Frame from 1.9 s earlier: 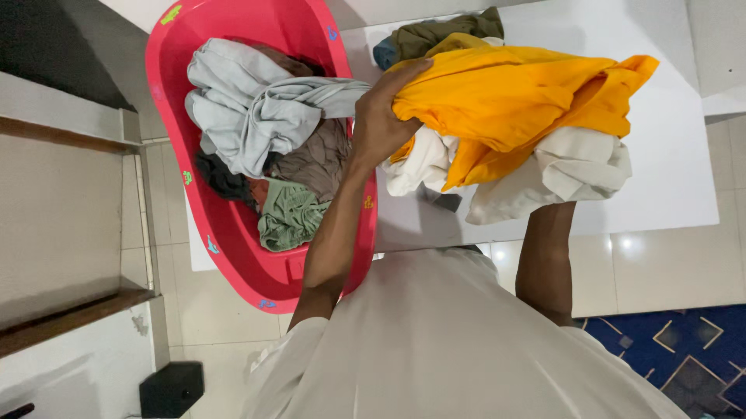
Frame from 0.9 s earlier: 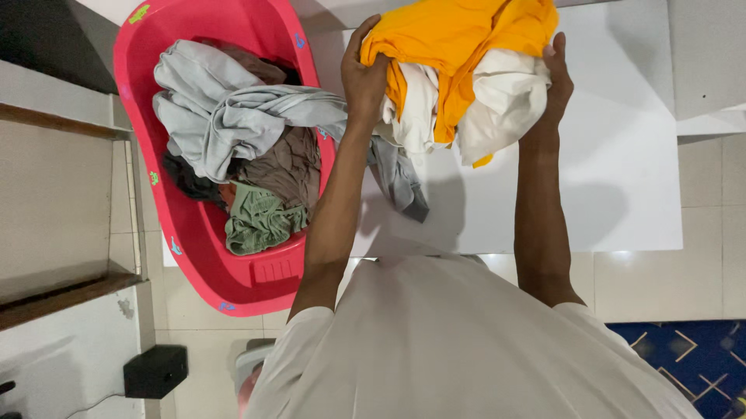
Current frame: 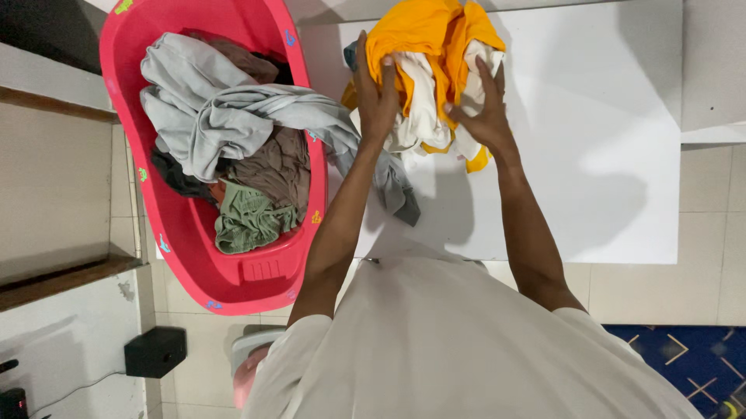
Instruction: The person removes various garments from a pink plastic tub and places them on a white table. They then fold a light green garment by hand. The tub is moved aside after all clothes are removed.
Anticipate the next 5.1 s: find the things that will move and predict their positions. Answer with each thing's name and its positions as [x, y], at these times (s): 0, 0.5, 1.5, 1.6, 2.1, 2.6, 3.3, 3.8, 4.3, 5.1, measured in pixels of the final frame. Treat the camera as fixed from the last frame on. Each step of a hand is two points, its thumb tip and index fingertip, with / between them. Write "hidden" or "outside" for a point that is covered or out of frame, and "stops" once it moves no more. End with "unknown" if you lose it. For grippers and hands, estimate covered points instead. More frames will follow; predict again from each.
bunch of yellow and white garments: [434, 68] [444, 59] [441, 90] stops
light gray garment: [217, 107] [217, 107] [217, 107] [217, 107] [217, 107] [250, 115] [247, 119] [247, 105] [225, 139] [235, 151]
left hand: [388, 58]/[361, 32] [453, 117]/[413, 61] [422, 131]/[383, 94] [407, 142]/[375, 109] [330, 185]/[308, 163] [296, 199]/[272, 181] [251, 167]/[201, 139] [230, 162]/[218, 126] [185, 210]/[162, 172] [312, 226]/[293, 185]
right hand: [445, 109]/[477, 57] [445, 119]/[462, 71] [443, 145]/[457, 95] [424, 156]/[432, 108] [347, 174]/[341, 128] [349, 146]/[355, 102] [336, 141]/[329, 123] [262, 138]/[256, 116] [270, 233]/[242, 200] [347, 193]/[320, 151]

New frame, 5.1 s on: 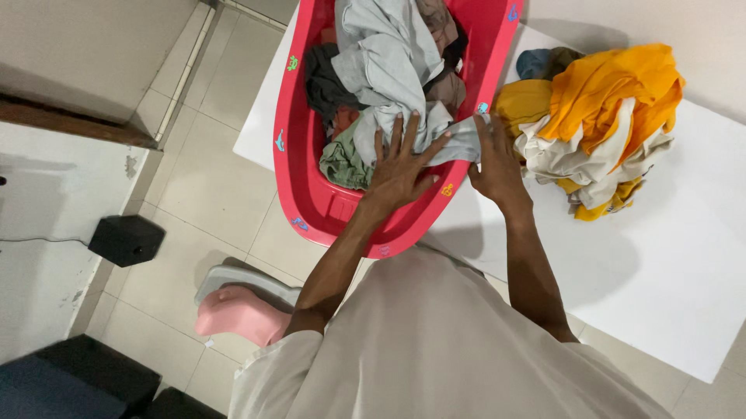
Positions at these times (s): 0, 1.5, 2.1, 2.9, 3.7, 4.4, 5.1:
light gray garment: [390, 79] [387, 80] [388, 80] [493, 89] [625, 116] [663, 126] [641, 122]
left hand: [434, 181]/[446, 134] [395, 174]/[378, 107] [397, 174]/[378, 105] [443, 167]/[419, 89] [491, 163]/[504, 115] [565, 132]/[609, 80] [612, 140]/[668, 97]
right hand: [472, 167]/[479, 117] [397, 151]/[391, 67] [406, 138]/[407, 107] [497, 135]/[524, 111] [635, 144]/[680, 139] [676, 148]/[720, 134] [652, 163]/[693, 110]

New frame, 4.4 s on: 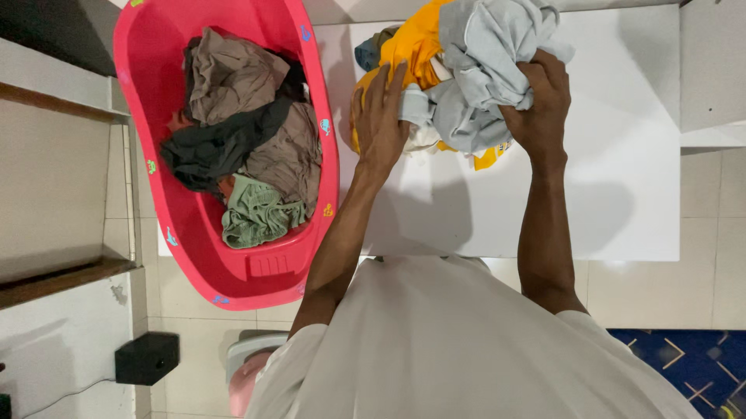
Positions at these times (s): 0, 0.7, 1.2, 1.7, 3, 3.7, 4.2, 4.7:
light gray garment: [490, 72] [486, 69] [503, 68] [505, 64] [511, 62] [499, 103] stops
left hand: [404, 118]/[399, 66] [456, 102]/[469, 51] [488, 99]/[482, 38] [481, 93]/[478, 39] [467, 118]/[449, 56] [379, 169]/[357, 143] [301, 225]/[276, 211] [248, 264]/[223, 253]
right hand: [494, 93]/[515, 68] [503, 105]/[500, 50] [527, 97]/[543, 46] [472, 122]/[506, 57] [476, 115]/[521, 36] [418, 146]/[441, 95] [357, 192]/[363, 144] [288, 241]/[265, 207]

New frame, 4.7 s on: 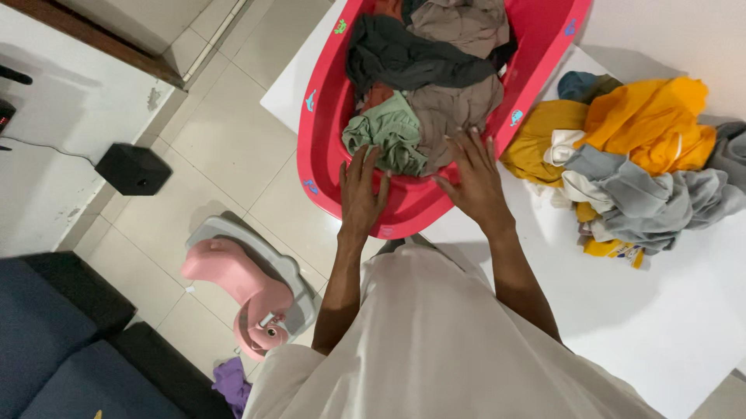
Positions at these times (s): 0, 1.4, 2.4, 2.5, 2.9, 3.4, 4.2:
light green garment: [386, 133] [398, 132] [478, 171] [486, 177] [524, 195] [522, 195] [486, 203]
bunch of brown, charcoal and rust garments: [434, 64] [434, 64] [493, 93] [499, 101] [501, 107] [493, 109] [476, 107]
left hand: [387, 173]/[376, 147] [379, 151]/[367, 116] [424, 146]/[446, 86] [434, 142]/[462, 89] [467, 157]/[500, 107] [478, 160]/[506, 120] [472, 154]/[500, 119]
right hand: [436, 179]/[449, 137] [419, 125]/[401, 107] [517, 191]/[516, 174] [524, 197]/[526, 182] [569, 217]/[593, 205] [566, 220]/[582, 200] [508, 231]/[513, 213]

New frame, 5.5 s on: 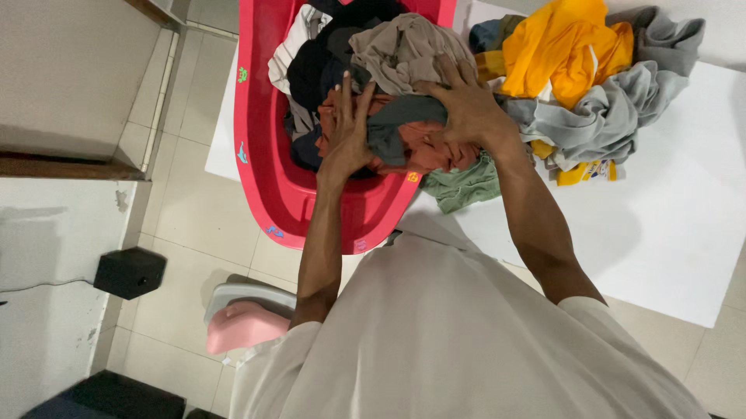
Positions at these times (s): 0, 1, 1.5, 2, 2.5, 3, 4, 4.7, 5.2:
bunch of brown, charcoal and rust garments: [406, 93] [410, 88] [466, 90] [508, 91] [527, 91] [545, 98] [570, 107] [582, 98] [602, 101]
left hand: [373, 159]/[374, 83] [400, 133]/[402, 83] [452, 116]/[478, 73] [501, 95]/[544, 64] [532, 109]/[604, 45] [550, 125]/[573, 40] [580, 108]/[602, 44] [549, 144]/[559, 83] [532, 132]/[534, 86]
right hand: [436, 143]/[418, 86] [449, 128]/[446, 96] [512, 121]/[530, 86] [576, 114]/[595, 89] [606, 113]/[629, 77] [599, 112]/[635, 85] [574, 124]/[605, 68] [639, 71]/[688, 29] [522, 202]/[521, 149]

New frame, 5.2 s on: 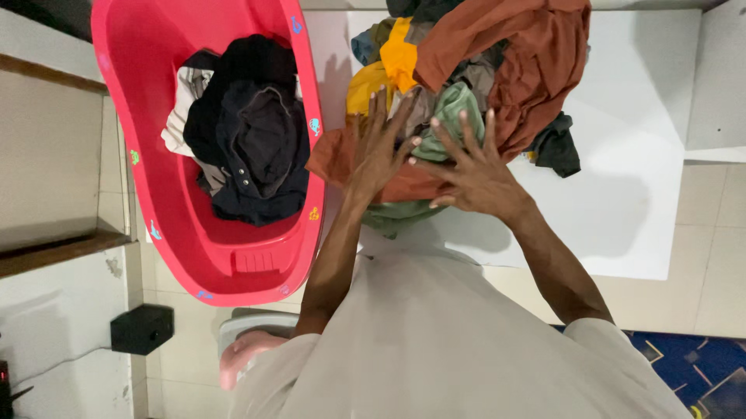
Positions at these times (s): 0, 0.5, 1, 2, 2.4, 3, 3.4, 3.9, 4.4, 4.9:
light green garment: [429, 157] [434, 163] [428, 161] [397, 164] stops
bunch of brown, charcoal and rust garments: [490, 87] [500, 77] [496, 69] [494, 82] stops
bunch of navy and black garments: [251, 128] [251, 128] [251, 128] [251, 128] [251, 128] [251, 128] [249, 130] [224, 142] [213, 135] [270, 106]
left hand: [421, 140]/[408, 96] [421, 173]/[409, 133] [414, 198]/[409, 153] [255, 215]/[220, 191] [239, 203]/[204, 174] [237, 200]/[200, 169] [240, 200]/[201, 167] [249, 205]/[196, 161] [258, 199]/[180, 157] [286, 186]/[213, 133]
right hand: [431, 209]/[411, 162] [420, 148]/[413, 127] [408, 162]/[403, 132] [287, 215]/[241, 161] [276, 201]/[220, 158] [269, 171]/[243, 161] [265, 166]/[249, 160] [272, 170]/[243, 161] [277, 162]/[248, 150] [317, 116]/[316, 104]

